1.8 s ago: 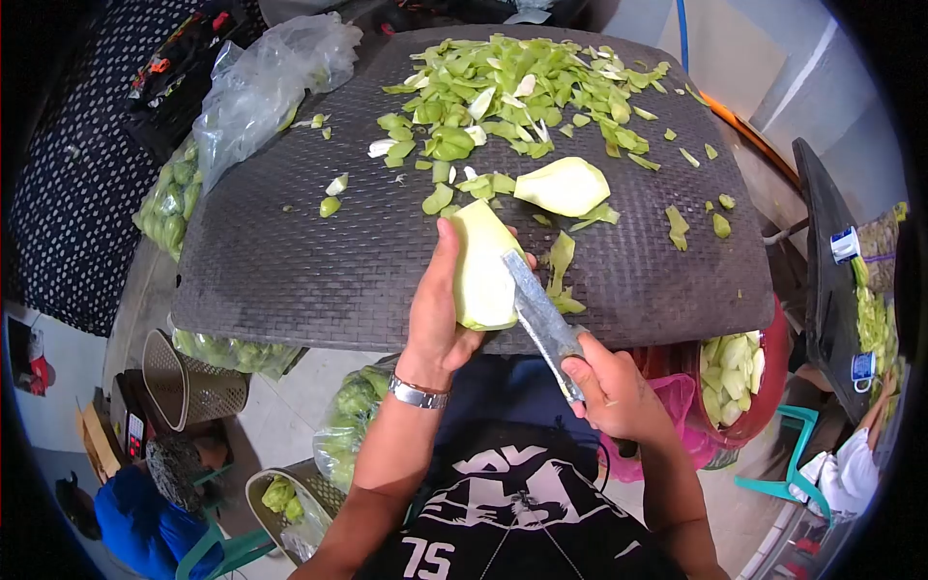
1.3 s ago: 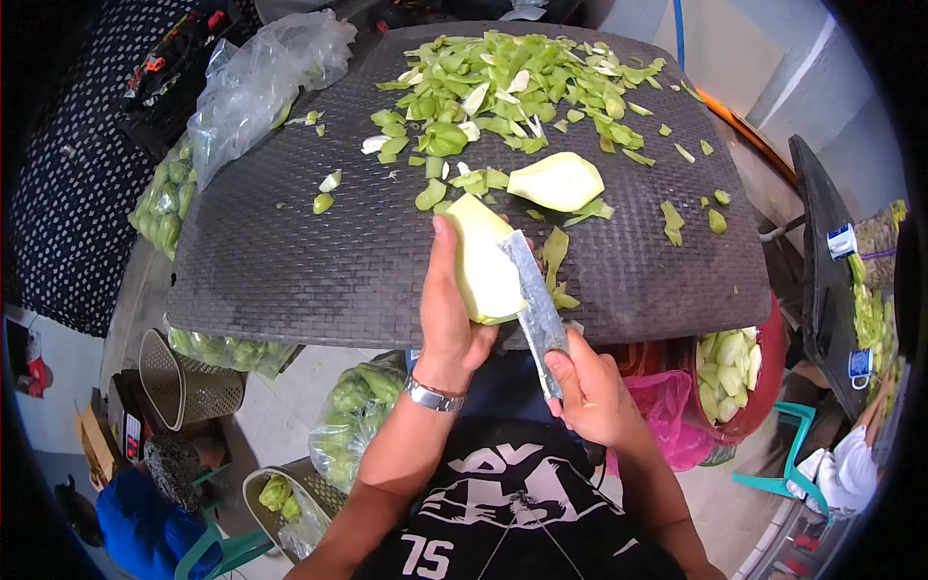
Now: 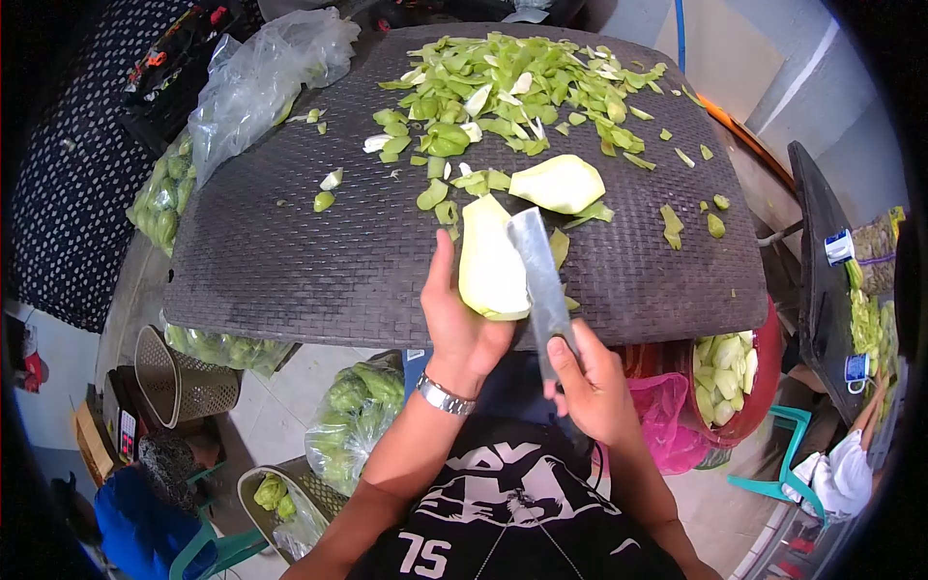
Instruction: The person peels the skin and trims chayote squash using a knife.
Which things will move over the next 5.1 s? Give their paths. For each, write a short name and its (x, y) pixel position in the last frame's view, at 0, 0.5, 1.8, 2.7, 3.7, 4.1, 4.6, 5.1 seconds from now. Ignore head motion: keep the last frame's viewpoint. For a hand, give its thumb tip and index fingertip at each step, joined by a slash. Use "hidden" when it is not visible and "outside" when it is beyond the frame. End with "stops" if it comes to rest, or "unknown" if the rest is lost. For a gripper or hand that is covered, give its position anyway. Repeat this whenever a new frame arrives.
kitchen knife with black handle: (548, 307) (530, 356) (528, 354) (521, 355) (516, 339) (509, 314) (537, 310) (533, 314)
peeled chayote half: (492, 261) (483, 252) (478, 286) (463, 293) (462, 285) (468, 271) (478, 258) (460, 249)
left hand: (440, 233)/(494, 214) (423, 221)/(480, 193) (386, 271)/(469, 231) (368, 316)/(443, 241) (384, 322)/(441, 236) (546, 327)/(456, 206) (513, 308)/(482, 205) (420, 219)/(460, 203)
right hand: (552, 344)/(546, 346) (532, 396)/(567, 382) (536, 386)/(561, 378) (534, 387)/(561, 367) (527, 359)/(559, 351) (552, 341)/(565, 371) (576, 325)/(588, 349) (557, 346)/(574, 365)

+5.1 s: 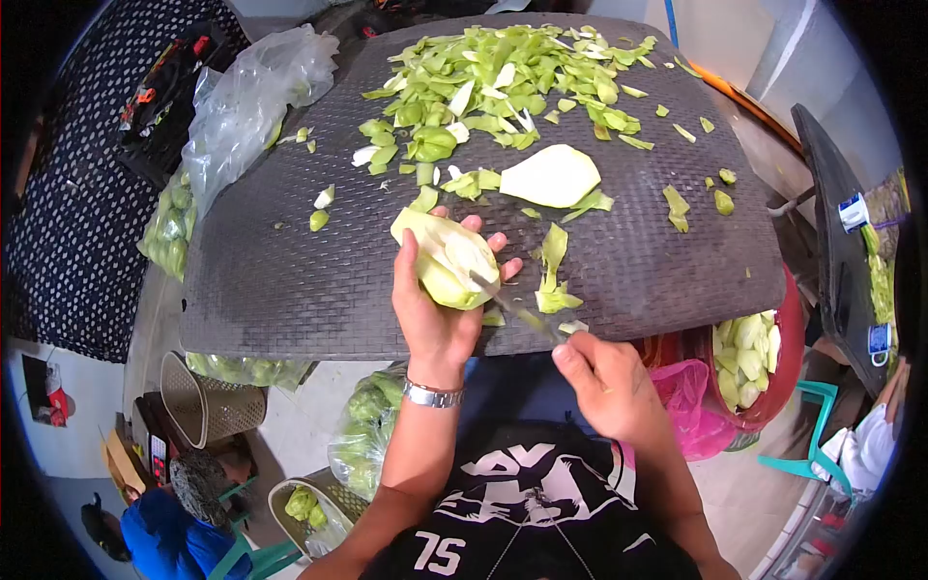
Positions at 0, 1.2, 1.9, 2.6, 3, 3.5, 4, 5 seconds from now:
kitchen knife with black handle: (531, 318) (523, 324) (508, 320) (543, 250) (480, 216) (520, 188) (544, 231) (613, 137)
peeled chayote half: (448, 258) (467, 283) (466, 288) (470, 268) (455, 243) (428, 259) (427, 204) hidden
white chayote core piece: hidden hidden hidden hidden hidden (514, 223) (483, 260) (483, 260)
left hand: (403, 234)/(444, 211) (395, 271)/(451, 236) (411, 276)/(442, 237) (440, 239)/(460, 219) (465, 240)/(460, 216) (421, 258)/(412, 224) (444, 212)/(437, 174) (498, 231)/(488, 224)
right hand: (555, 351)/(578, 366) (530, 351)/(579, 343) (542, 341)/(560, 371) (518, 314)/(551, 306) (497, 273)/(515, 280) (502, 242)/(520, 254) (519, 284)/(534, 275) (580, 167)/(612, 172)

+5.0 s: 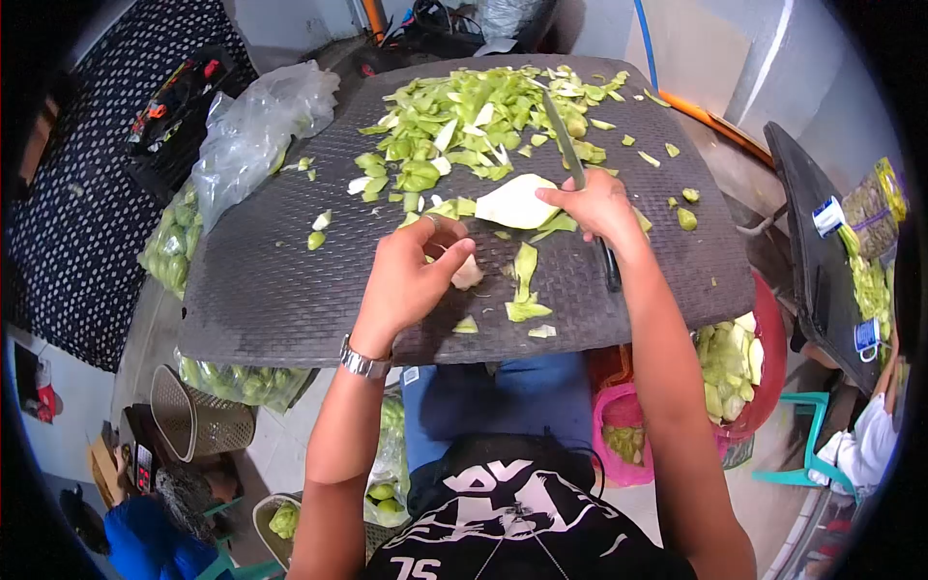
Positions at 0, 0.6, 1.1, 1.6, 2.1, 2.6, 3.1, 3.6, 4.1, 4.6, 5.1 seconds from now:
kitchen knife with black handle: (573, 164) (549, 186) (491, 231) (441, 333) (444, 293) (518, 231) (493, 321) (500, 342) (498, 348) (497, 341) (475, 328)
peeled chayote half: (519, 203) (493, 226) (455, 281) (448, 286) (456, 288) (417, 276) (427, 275) (431, 276) (441, 278) (443, 276) (440, 265)
left hand: (467, 244)/(461, 239) (457, 244)/(462, 244) (420, 260)/(450, 238) (397, 276)/(432, 254) (406, 272)/(431, 252) (368, 249)/(409, 231) (383, 251)/(421, 230) (388, 246)/(415, 216) (400, 246)/(427, 216) (403, 245)/(426, 215) (386, 241)/(427, 222)
right hand: (544, 192)/(574, 195) (512, 219)/(524, 215) (478, 278)/(520, 271) (451, 363)/(496, 263) (466, 324)/(494, 281) (518, 214)/(501, 234) (502, 366)/(502, 298) (517, 386)/(512, 323) (512, 386)/(507, 329) (511, 370)/(500, 318) (506, 396)/(485, 344)

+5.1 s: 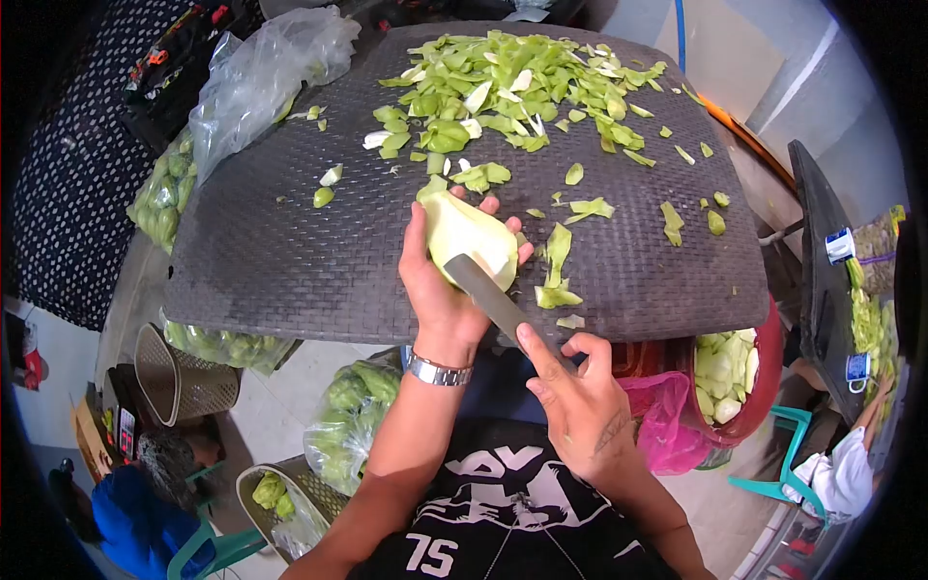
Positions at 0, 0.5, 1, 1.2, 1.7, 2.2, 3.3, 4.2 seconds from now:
kitchen knife with black handle: (510, 316) (502, 321) (493, 312) (492, 305) (549, 307) (545, 310) (528, 350) (644, 352)
peeled chayote half: (471, 239) (470, 250) (474, 266) (473, 266) (479, 269) (482, 277) (491, 258) (667, 239)
left hand: (415, 207)/(465, 190) (414, 214)/(464, 203) (400, 250)/(457, 213) (402, 266)/(456, 208) (424, 236)/(480, 212) (431, 241)/(486, 218) (430, 224)/(496, 207) (674, 243)/(664, 230)
right hand: (535, 392)/(523, 336) (537, 384)/(524, 335) (526, 373)/(519, 317) (530, 370)/(518, 316) (565, 347)/(563, 296) (561, 346)/(555, 297) (546, 356)/(525, 313) (638, 283)/(643, 256)

